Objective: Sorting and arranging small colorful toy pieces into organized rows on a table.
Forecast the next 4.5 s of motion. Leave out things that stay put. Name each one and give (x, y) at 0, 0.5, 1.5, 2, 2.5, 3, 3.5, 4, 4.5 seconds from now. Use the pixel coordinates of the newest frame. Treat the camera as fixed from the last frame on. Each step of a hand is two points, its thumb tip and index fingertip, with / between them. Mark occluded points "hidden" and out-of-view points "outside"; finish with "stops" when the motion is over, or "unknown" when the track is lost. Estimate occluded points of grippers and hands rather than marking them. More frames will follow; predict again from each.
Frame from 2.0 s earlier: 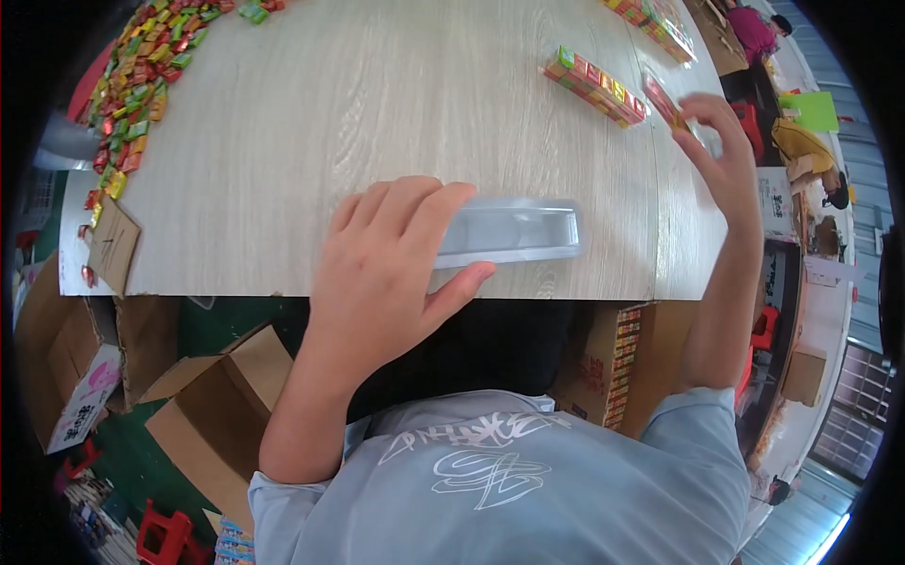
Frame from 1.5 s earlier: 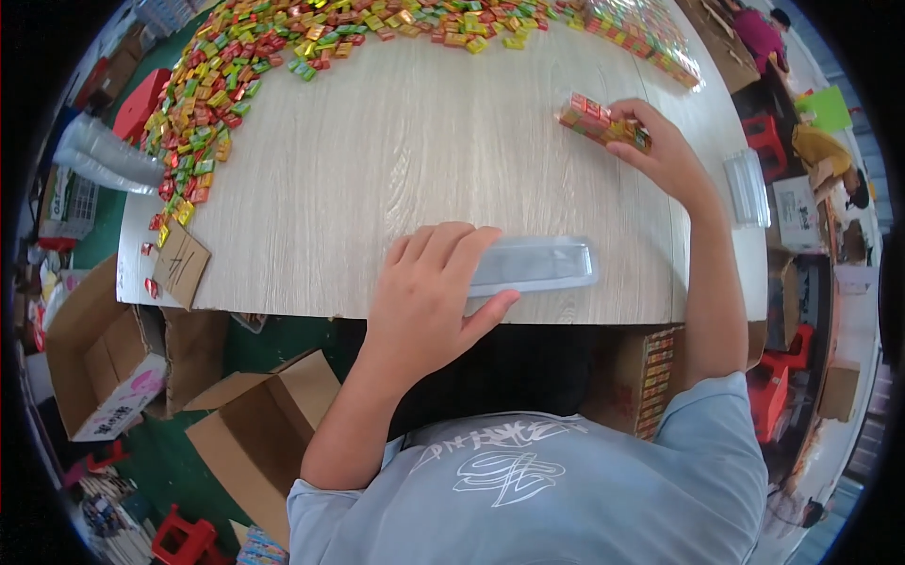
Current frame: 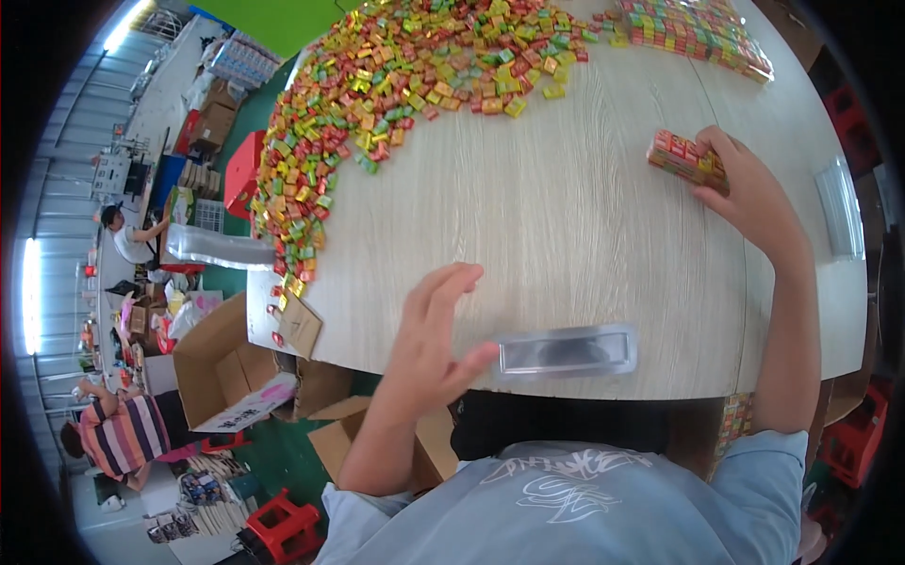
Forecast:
row of colorful toy pieces: hidden hidden (499, 144) (504, 139) (508, 146) (523, 131) (543, 138) (528, 137) (516, 151)
left hand: (498, 341)/(475, 266) (504, 158)/(491, 112) (500, 160)/(498, 131) (496, 159)/(494, 134) (511, 164)/(502, 134) (523, 156)/(511, 123) (531, 167)/(538, 137) (517, 157)/(520, 144) (511, 163)/(505, 134)
right hand: (702, 190)/(701, 148) (597, 192)/(588, 169) (528, 148)/(524, 127) (536, 143)/(523, 127) (536, 151)/(516, 130) (556, 121)/(526, 96) (594, 110)/(578, 99) (552, 127)/(540, 111) (546, 173)/(539, 150)

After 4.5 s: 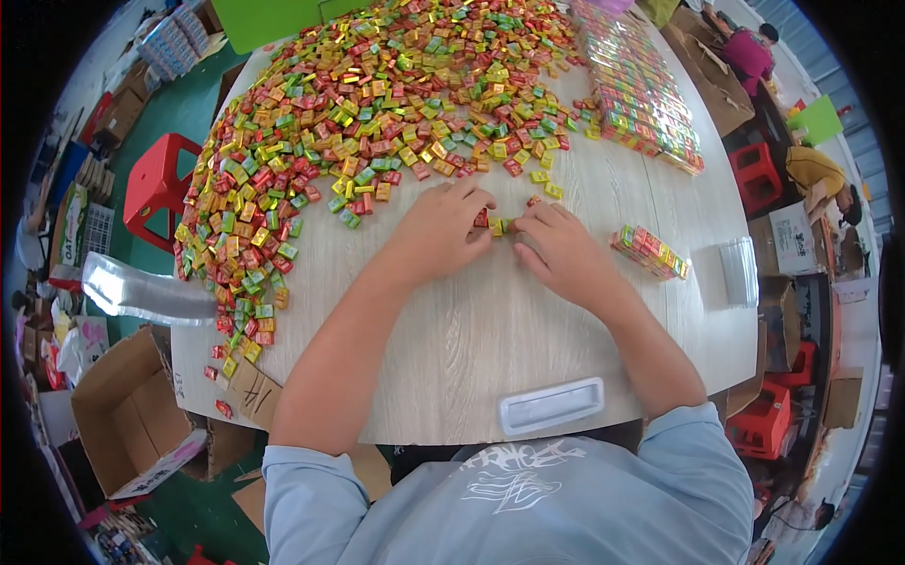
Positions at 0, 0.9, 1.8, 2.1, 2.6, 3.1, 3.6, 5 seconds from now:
row of colorful toy pieces: (496, 225) (496, 230) (502, 228) (504, 231) (504, 207) (502, 213) (502, 218) (505, 224)
left hand: (489, 235)/(488, 207) (489, 247)/(492, 216) (487, 240)/(491, 217) (488, 244)/(496, 223) (485, 216)/(484, 192) (488, 225)/(492, 199) (486, 228)/(490, 204) (481, 244)/(485, 215)
right hand: (523, 249)/(519, 228) (554, 213)/(552, 183) (522, 256)/(528, 240) (525, 238)/(530, 224) (523, 221)/(530, 207) (516, 225)/(514, 199) (517, 227)/(514, 201) (540, 236)/(528, 203)

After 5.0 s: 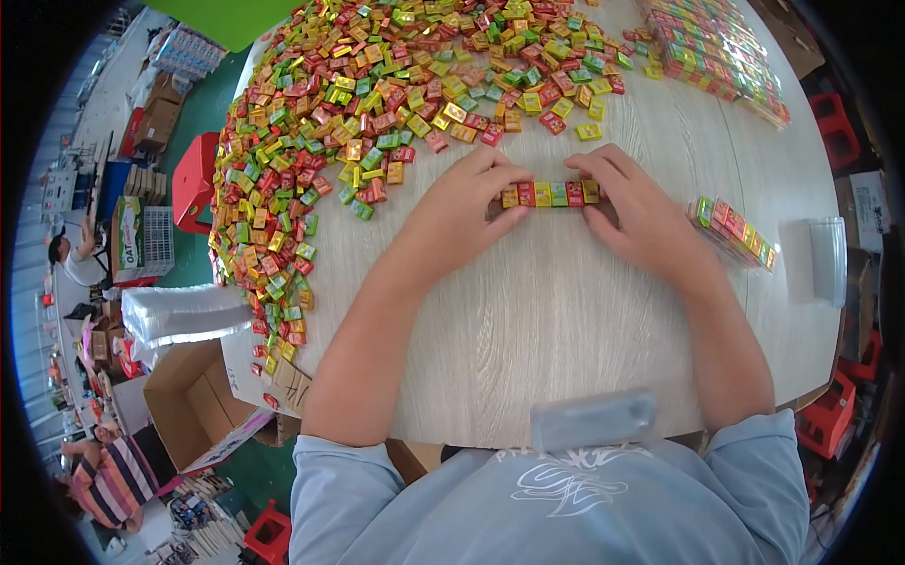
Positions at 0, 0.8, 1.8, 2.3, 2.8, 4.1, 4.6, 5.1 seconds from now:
row of colorful toy pieces: (550, 194) (550, 195) (542, 203) (536, 194) (530, 197) (602, 409) (586, 405) (600, 415)
left hand: (522, 220)/(524, 183) (526, 221)/(529, 185) (512, 226)/(510, 192) (473, 184)/(452, 148) (495, 220)/(484, 168) (577, 419)/(578, 394) (553, 421)/(553, 398) (571, 420)/(578, 394)
right hand: (595, 207)/(576, 166) (573, 217)/(562, 183) (582, 219)/(571, 188) (593, 206)/(588, 176) (575, 218)/(567, 183) (623, 412)/(621, 391) (616, 423)/(619, 408) (612, 418)/(612, 399)

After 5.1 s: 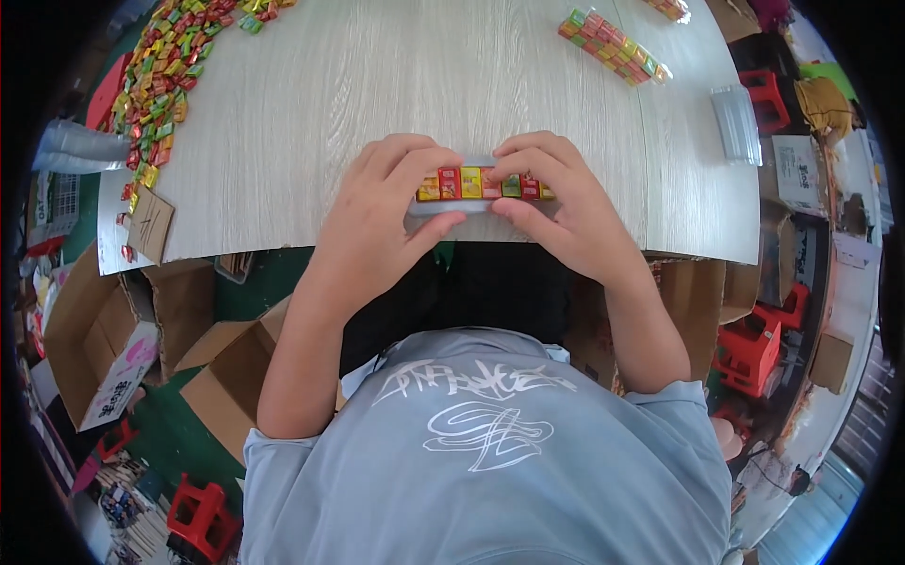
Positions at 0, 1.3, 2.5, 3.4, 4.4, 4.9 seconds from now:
grey plastic tray: (478, 186) (487, 200) stops
row of colorful toy pieces: (481, 184) (667, 115) hidden (667, 109) stops
left hand: (447, 214)/(449, 162) (443, 244)/(427, 153) (391, 24)/outside (404, 91)/(419, 52) (364, 149)/(349, 90) (342, 165)/(327, 108)
right hand: (500, 208)/(494, 178) (673, 126)/(676, 107) outside (447, 75)/(434, 28) (473, 59)/(451, 47) (452, 65)/(420, 41)

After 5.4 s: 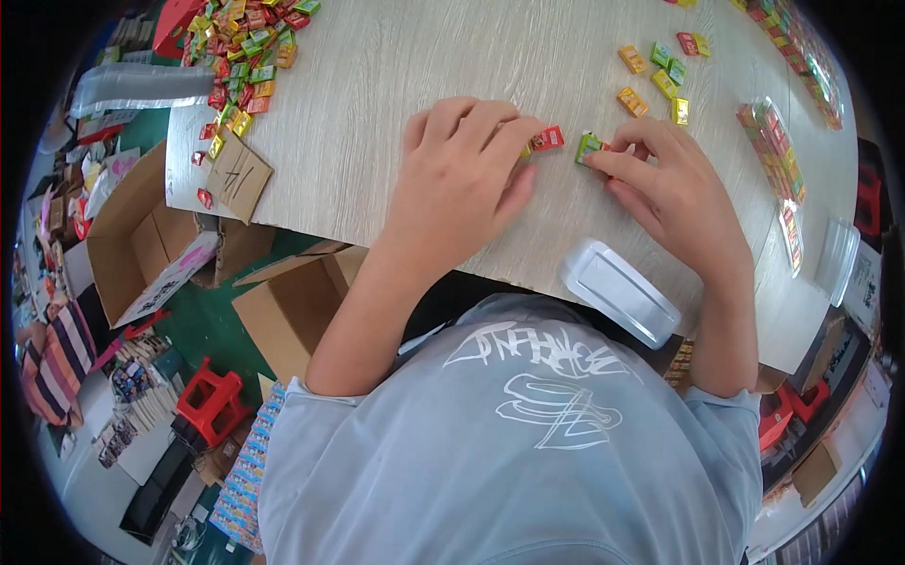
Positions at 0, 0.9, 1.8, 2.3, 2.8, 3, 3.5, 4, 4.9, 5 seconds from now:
row of red, green and orange toy pieces: (573, 145) (594, 161) (597, 170) (598, 170) (601, 166) (601, 166) (600, 166) (604, 166) (605, 159) (610, 155)
left hand: (519, 167)/(536, 134) (560, 176)/(579, 139) (565, 184)/(582, 149) (563, 186)/(620, 131) (570, 182)/(617, 115) (559, 177)/(584, 120) (532, 180)/(538, 159) (564, 184)/(576, 143) (578, 172)/(590, 141) (582, 170)/(592, 138)
right hand: (624, 184)/(598, 159) (619, 184)/(615, 140) (614, 188)/(607, 154) (613, 186)/(607, 156) (624, 170)/(623, 136) (644, 144)/(640, 110) (652, 171)/(659, 162) (645, 173)/(654, 163) (632, 178)/(623, 143) (632, 181)/(625, 143)

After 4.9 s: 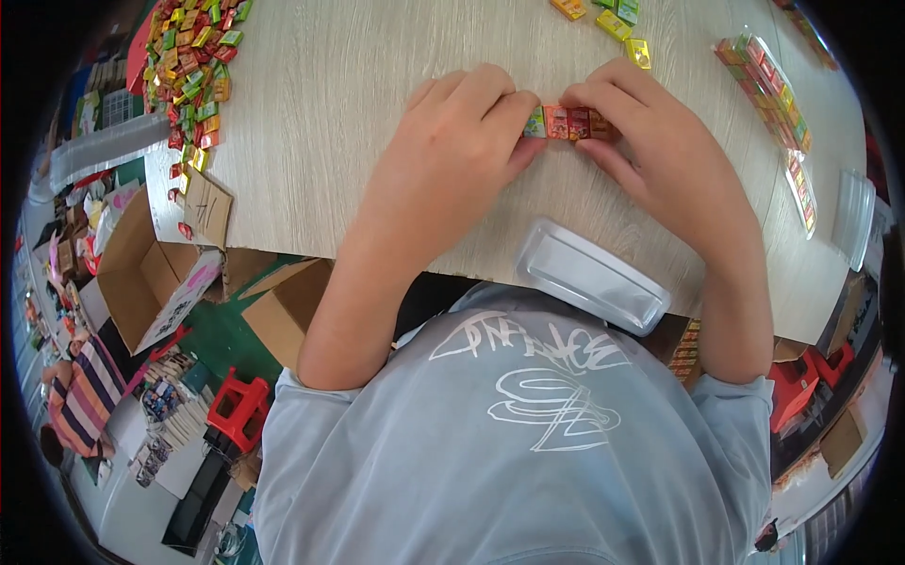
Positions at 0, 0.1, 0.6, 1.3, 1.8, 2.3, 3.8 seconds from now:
left hand: (529, 143)/(533, 105) (531, 139)/(533, 101) (527, 137)/(530, 98) (451, 141)/(430, 82) (460, 156)/(446, 106) (464, 157)/(453, 109) (496, 153)/(498, 98)
right hand: (597, 140)/(576, 101) (596, 143)/(576, 100) (579, 134)/(570, 98) (635, 56)/(634, 27) (648, 20)/(645, 8) (645, 29)/(631, 3) outside

